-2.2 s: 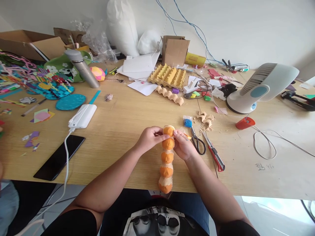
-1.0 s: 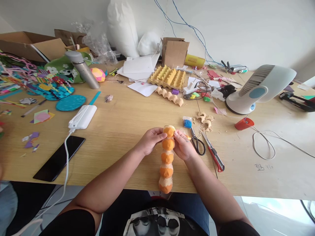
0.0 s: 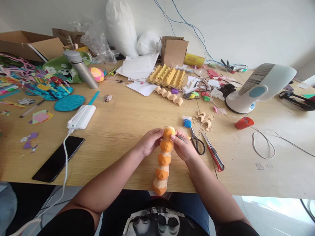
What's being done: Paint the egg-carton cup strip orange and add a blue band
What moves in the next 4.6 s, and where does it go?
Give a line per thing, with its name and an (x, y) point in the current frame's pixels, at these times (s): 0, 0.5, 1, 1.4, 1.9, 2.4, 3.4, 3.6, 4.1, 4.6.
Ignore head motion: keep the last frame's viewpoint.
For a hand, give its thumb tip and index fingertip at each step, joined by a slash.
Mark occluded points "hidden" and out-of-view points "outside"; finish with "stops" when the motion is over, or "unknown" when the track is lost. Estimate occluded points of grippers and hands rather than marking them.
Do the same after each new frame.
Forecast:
orange egg-carton strip: (164, 159) (167, 161) (169, 163) (170, 163) (170, 161) (170, 161) (164, 160) (165, 161) (166, 163) (168, 160)
left hand: (165, 130)/(166, 136) (167, 132)/(168, 137) (169, 134)/(170, 139) (170, 135)/(171, 140) (168, 132)/(169, 137) (168, 132)/(169, 137) (166, 130)/(167, 135) (167, 131)/(167, 136) (165, 130)/(168, 135) (161, 128)/(168, 136)
right hand: (171, 135)/(173, 137) (174, 132)/(176, 138) (175, 130)/(174, 136) (175, 129)/(172, 135) (177, 128)/(174, 135) (172, 131)/(173, 138) (167, 139)/(172, 139) (167, 140)/(172, 140) (169, 138)/(172, 137) (176, 130)/(174, 135)

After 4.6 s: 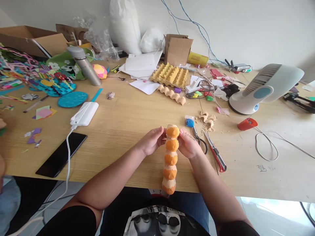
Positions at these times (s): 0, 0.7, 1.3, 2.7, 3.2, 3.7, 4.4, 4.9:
thin blue stick tool: (187, 135) (186, 137) (186, 137) (184, 138) (182, 139) (185, 137) (186, 140) (188, 139)
right hand: (179, 130)/(177, 134) (177, 131)/(176, 136) (177, 131)/(175, 135) (172, 133)/(172, 138) (172, 136)/(171, 136) (175, 132)/(172, 132) (170, 135)/(171, 136) (172, 133)/(173, 136)

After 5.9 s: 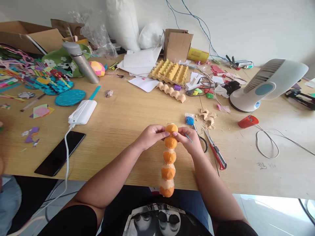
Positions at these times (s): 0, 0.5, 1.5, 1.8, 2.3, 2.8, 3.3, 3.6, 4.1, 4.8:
orange egg-carton strip: (169, 157) (167, 155) (167, 155) (168, 155) (166, 154) (166, 155) (160, 152) (163, 156) (160, 156) (156, 160)
left hand: (172, 134)/(171, 134) (171, 134)/(172, 132) (170, 134)/(168, 133) (171, 134)/(169, 133) (171, 133)/(169, 132) (171, 133)/(169, 132) (168, 125)/(168, 130) (171, 128)/(170, 132) (169, 126)/(172, 131) (169, 131)/(169, 137)
right hand: (170, 132)/(173, 135) (173, 127)/(174, 136) (172, 127)/(173, 136) (174, 126)/(174, 135) (173, 126)/(173, 135) (173, 126)/(173, 135) (173, 129)/(175, 124) (168, 134)/(170, 125) (168, 135)/(170, 125) (175, 132)/(173, 127)

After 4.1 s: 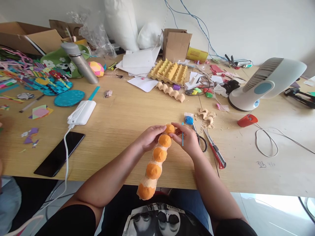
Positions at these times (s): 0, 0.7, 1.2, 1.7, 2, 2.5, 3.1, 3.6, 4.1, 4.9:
orange egg-carton strip: (159, 155) (156, 159) (156, 160) (155, 161) (154, 162) (154, 164) (152, 165) (155, 165) (156, 164) (156, 159)
thin blue stick tool: (183, 139) (187, 134) (188, 135) (188, 135) (187, 135) (187, 136) (185, 137) (186, 134) (185, 134) (184, 140)
left hand: (168, 126)/(171, 130) (168, 130)/(168, 136) (168, 132)/(167, 136) (169, 134)/(166, 139) (168, 135)/(166, 140) (169, 137)/(167, 142) (172, 139)/(164, 145) (172, 139)/(166, 145) unknown
right hand: (167, 134)/(169, 125) (174, 132)/(173, 127) (175, 133)/(174, 128) (176, 134)/(175, 130) (177, 133)/(176, 131) (177, 135)/(175, 135) (175, 137)/(171, 132) (176, 134)/(171, 132) (176, 130)/(172, 129) (168, 137)/(171, 122)

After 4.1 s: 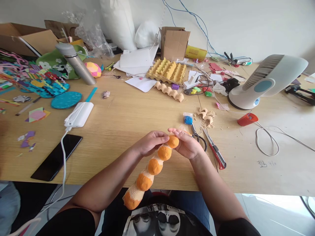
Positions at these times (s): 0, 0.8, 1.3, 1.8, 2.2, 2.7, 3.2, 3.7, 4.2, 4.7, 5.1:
orange egg-carton strip: (155, 166) (155, 161) (151, 159) (146, 159) (155, 159) (173, 157) (174, 156) (175, 158) (170, 158) (166, 157) (167, 157)
thin blue stick tool: (184, 134) (183, 141) (184, 141) (187, 137) (184, 131) hidden hidden hidden hidden (184, 135) (185, 137)
right hand: (175, 131)/(171, 130) (167, 139)/(170, 123) (167, 138)/(168, 125) (174, 135)/(171, 127) (176, 128)/(170, 125) (174, 127)/(172, 130) (175, 126)/(172, 130) (176, 126)/(171, 131) (176, 128)/(172, 132) (175, 129)/(172, 131) (171, 130)/(173, 133)

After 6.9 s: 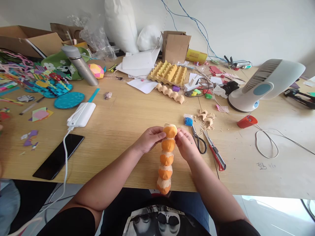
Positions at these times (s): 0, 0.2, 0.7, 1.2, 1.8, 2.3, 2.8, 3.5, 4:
orange egg-carton strip: (166, 159) (167, 159) (165, 161) (165, 162) (165, 161) (165, 159) (166, 160) (161, 158) (162, 153)
left hand: (167, 133)/(168, 134) (166, 133)/(169, 134) (164, 127)/(167, 133) (164, 127)/(166, 133) (165, 126)/(167, 134) (165, 125)/(168, 132) (166, 124)/(166, 131) (163, 122)/(166, 129) (163, 124)/(170, 128)
right hand: (176, 131)/(174, 136) (177, 129)/(174, 134) (174, 130)/(169, 135) (173, 133)/(171, 137) (173, 132)/(172, 138) (171, 132)/(168, 135) (164, 135)/(168, 139) (169, 133)/(168, 137) (172, 131)/(170, 132)

